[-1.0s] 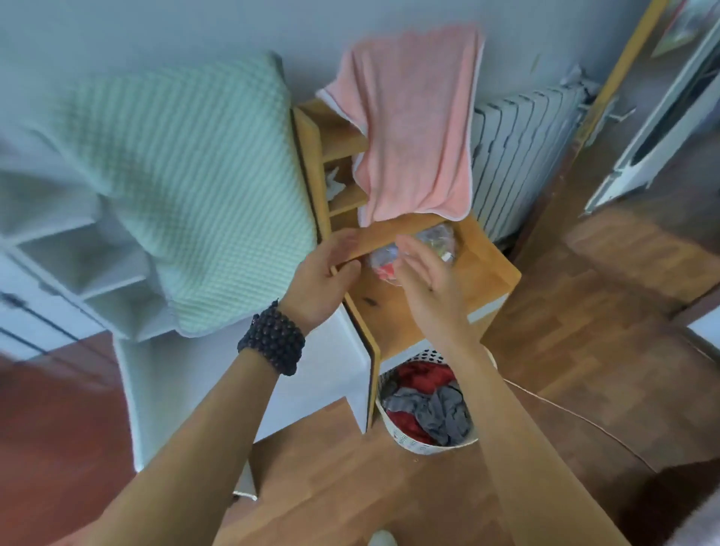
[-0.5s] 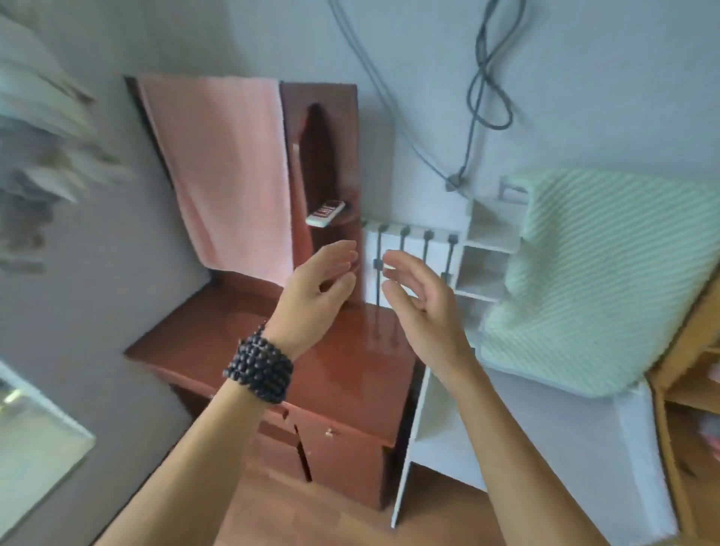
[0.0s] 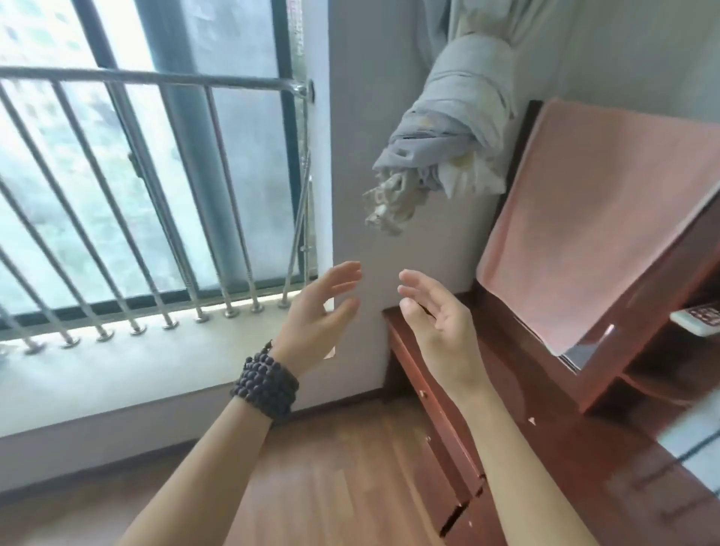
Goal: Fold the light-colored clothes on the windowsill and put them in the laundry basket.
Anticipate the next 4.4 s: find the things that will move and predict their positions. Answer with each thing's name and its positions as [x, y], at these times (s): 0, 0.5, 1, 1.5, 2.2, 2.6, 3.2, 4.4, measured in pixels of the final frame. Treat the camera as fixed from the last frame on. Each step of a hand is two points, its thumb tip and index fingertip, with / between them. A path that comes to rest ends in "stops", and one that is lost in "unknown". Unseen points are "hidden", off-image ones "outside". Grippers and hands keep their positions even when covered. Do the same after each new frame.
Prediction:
left hand: [355, 297]/[361, 266] [180, 253]/[176, 227] [26, 290]/[8, 269] outside outside outside outside outside
right hand: [405, 300]/[402, 273] [222, 250]/[213, 233] [87, 275]/[69, 261] outside outside outside outside outside

